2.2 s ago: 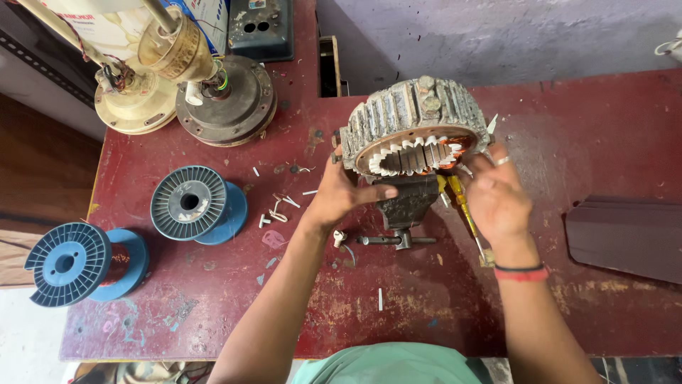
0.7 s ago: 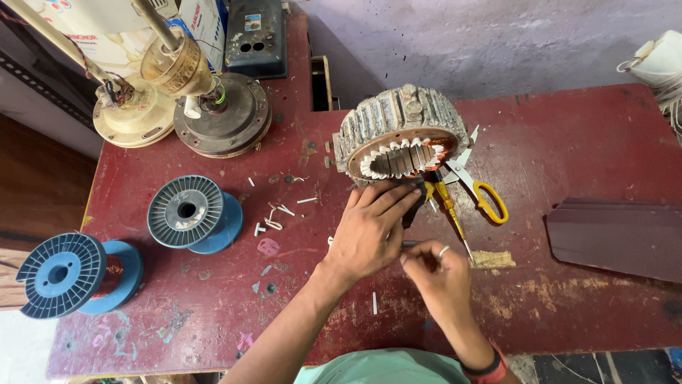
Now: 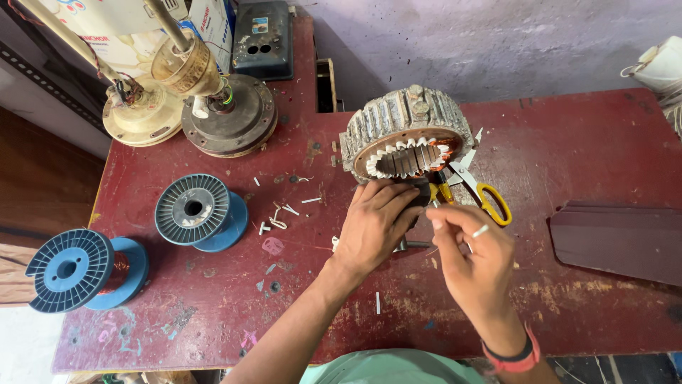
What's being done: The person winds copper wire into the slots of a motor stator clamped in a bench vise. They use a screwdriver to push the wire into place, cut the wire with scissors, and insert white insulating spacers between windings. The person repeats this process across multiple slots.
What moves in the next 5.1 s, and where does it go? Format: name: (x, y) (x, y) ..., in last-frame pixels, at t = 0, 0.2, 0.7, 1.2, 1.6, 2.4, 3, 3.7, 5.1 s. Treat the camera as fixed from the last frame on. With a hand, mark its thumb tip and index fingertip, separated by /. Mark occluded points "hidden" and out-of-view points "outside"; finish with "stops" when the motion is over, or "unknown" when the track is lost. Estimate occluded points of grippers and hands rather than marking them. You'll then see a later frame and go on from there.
thin copper winding lead: (425, 210) (423, 189) hidden hidden hidden hidden (388, 181) stops
left hand: (417, 212)/(413, 190) (418, 205)/(413, 193) (321, 171)/(330, 166) (357, 93)/(378, 116) (370, 108)/(382, 124) (370, 107)/(385, 122) (371, 105)/(387, 117) (363, 108)/(384, 113) (358, 112)/(382, 112)
right hand: (438, 225)/(434, 210) (435, 196)/(430, 185) (418, 181)/(406, 157) (421, 188)/(411, 155) (416, 187)/(408, 153) (405, 208)/(409, 184) (392, 185)/(397, 180) (394, 188)/(400, 181) (396, 188)/(400, 183)

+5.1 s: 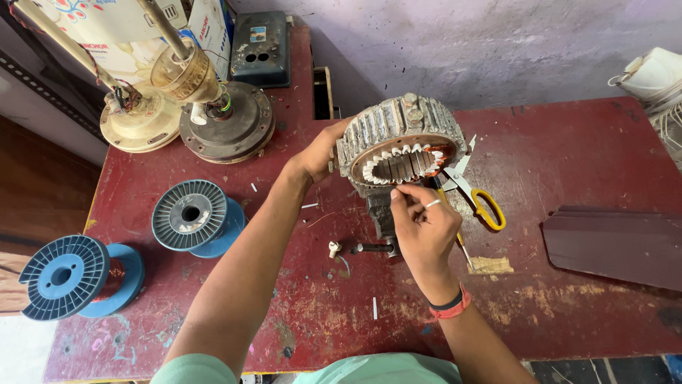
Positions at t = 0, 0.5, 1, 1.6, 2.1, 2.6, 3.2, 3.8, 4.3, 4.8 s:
yellow screwdriver: (456, 228) hidden hidden hidden hidden hidden hidden hidden (449, 211) (494, 200)
thin copper winding lead: (389, 189) (412, 181) (415, 185) (401, 183) (410, 182) (400, 188) (405, 195) (403, 200) stops
left hand: (358, 118)/(380, 118) (360, 122)/(380, 119) (364, 125)/(381, 120) (359, 125)/(378, 127) (356, 122)/(377, 126) (330, 181)/(353, 133) (402, 186)/(395, 164) stops
right hand: (396, 193)/(400, 189) (415, 187)/(412, 195) (416, 191)/(416, 201) (406, 185)/(410, 185) (412, 186)/(411, 187) (404, 192)/(406, 191) (418, 194)/(415, 193) (415, 185)/(421, 189) (452, 214)/(461, 208) (468, 228)/(468, 224)

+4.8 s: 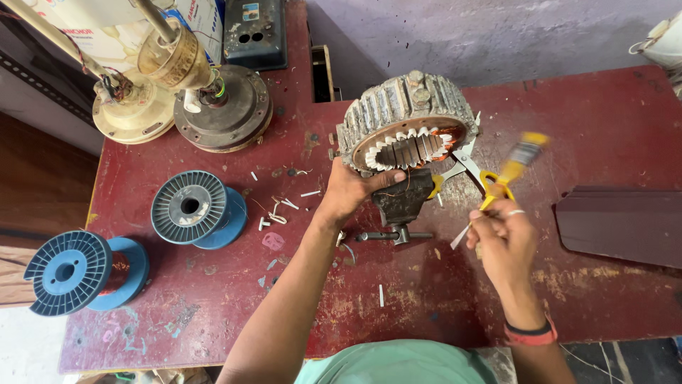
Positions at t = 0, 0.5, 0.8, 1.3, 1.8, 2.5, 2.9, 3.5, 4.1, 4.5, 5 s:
yellow screwdriver: (503, 183) (508, 240) (482, 247) (528, 279) (483, 210) (460, 180) (484, 168) (506, 195) (469, 225) (476, 251) (476, 251)
thin copper winding lead: (402, 191) (402, 191) (402, 191) (402, 191) (403, 187) (409, 179) (413, 174) (354, 209) (384, 193) (407, 180) (416, 175)
left hand: (401, 176)/(395, 148) (401, 178)/(395, 146) (400, 178)/(396, 150) (392, 199)/(349, 170) (396, 190)/(393, 188) (401, 178)/(407, 183) (405, 180)/(402, 185) (295, 147)/(318, 145) (339, 87)/(383, 123) (344, 89)/(379, 109) (345, 91)/(377, 112)
right hand: (476, 214)/(476, 209) (449, 200)/(461, 195) (435, 204)/(445, 200) (464, 217)/(475, 216) (455, 206)/(457, 204) (418, 184)/(416, 179) (423, 169)/(454, 152) (491, 208)/(491, 205) (463, 222)/(471, 214) (410, 185)/(412, 186) (418, 181)/(427, 173)

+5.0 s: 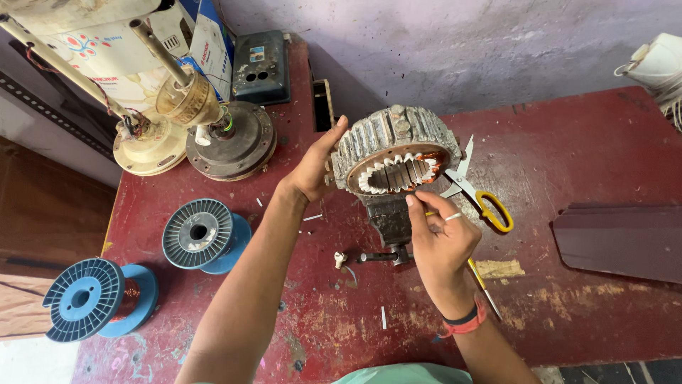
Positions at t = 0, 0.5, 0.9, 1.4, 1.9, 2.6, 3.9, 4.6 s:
left hand: (341, 120)/(373, 136) (344, 121)/(374, 138) (341, 121)/(373, 137) (341, 123)/(368, 136) (352, 119)/(377, 136) (335, 162)/(359, 138) (404, 197)/(398, 168) (402, 198)/(398, 166)
right hand: (412, 201)/(420, 193) (405, 194)/(424, 191) (413, 191)/(427, 190) (414, 191)/(422, 189) (410, 194)/(416, 191) (412, 194)/(418, 191) (422, 208)/(429, 204) (415, 188)/(408, 151)

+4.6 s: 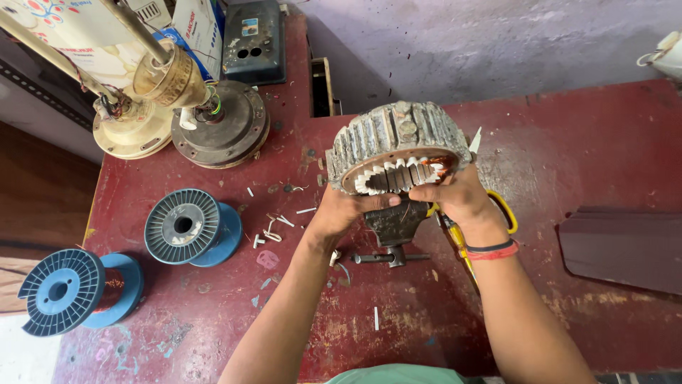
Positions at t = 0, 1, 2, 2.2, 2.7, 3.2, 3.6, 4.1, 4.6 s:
blue wire spool with greyish top: (193, 228) (193, 228) (193, 228) (193, 228) (193, 228) (193, 228) (193, 228) (194, 227) (239, 270)
thin copper winding lead: (406, 211) hidden hidden hidden (414, 209) (417, 196) (417, 223) (419, 208) (416, 214)
left hand: (396, 202)/(393, 167) (393, 202)/(390, 171) (329, 251)/(324, 228) (346, 248)/(338, 226) (382, 208)/(340, 139) (400, 200)/(392, 165) (403, 199)/(394, 164) (223, 241)/(186, 208) (215, 284)/(200, 220)
right hand: (410, 193)/(405, 150) (413, 196)/(410, 158) outside outside/(443, 368) (407, 223)/(415, 204) (417, 207)/(417, 202) (405, 308)/(403, 310) (397, 301)/(395, 299) (315, 348)/(316, 270)

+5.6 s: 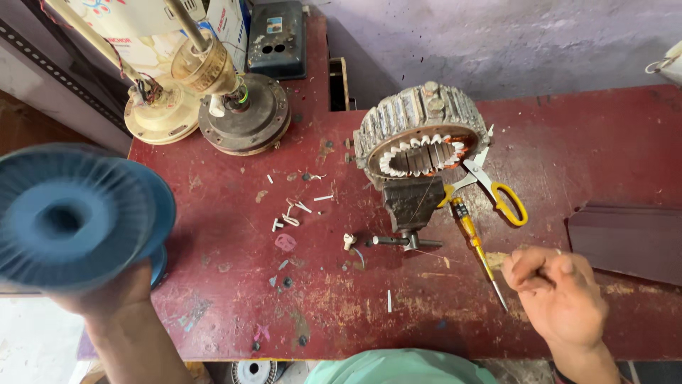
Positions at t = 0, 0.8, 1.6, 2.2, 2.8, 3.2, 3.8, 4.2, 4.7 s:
blue wire spool with greyish top: (91, 217) (164, 162) (148, 162) (137, 138) (128, 160) (182, 213) (195, 217) stops
long thin copper wire strand: (426, 254) (340, 229) (362, 223) (305, 205) (290, 205) (335, 233) (471, 232) (425, 245) (426, 235)
left hand: (76, 223)/(88, 184) (172, 173)/(91, 163) (157, 174)/(84, 182) (162, 147)/(65, 166) (160, 166)/(54, 170) (201, 209)/(171, 179) (346, 214)/(330, 186) (432, 246)/(431, 257) (422, 242)/(424, 243)
right hand: (575, 265)/(523, 282) (503, 264)/(487, 279) outside/(669, 294) outside outside/(677, 339) (592, 251)/(573, 281) (567, 247)/(540, 269) (543, 211)/(530, 221) (438, 250)/(435, 232)

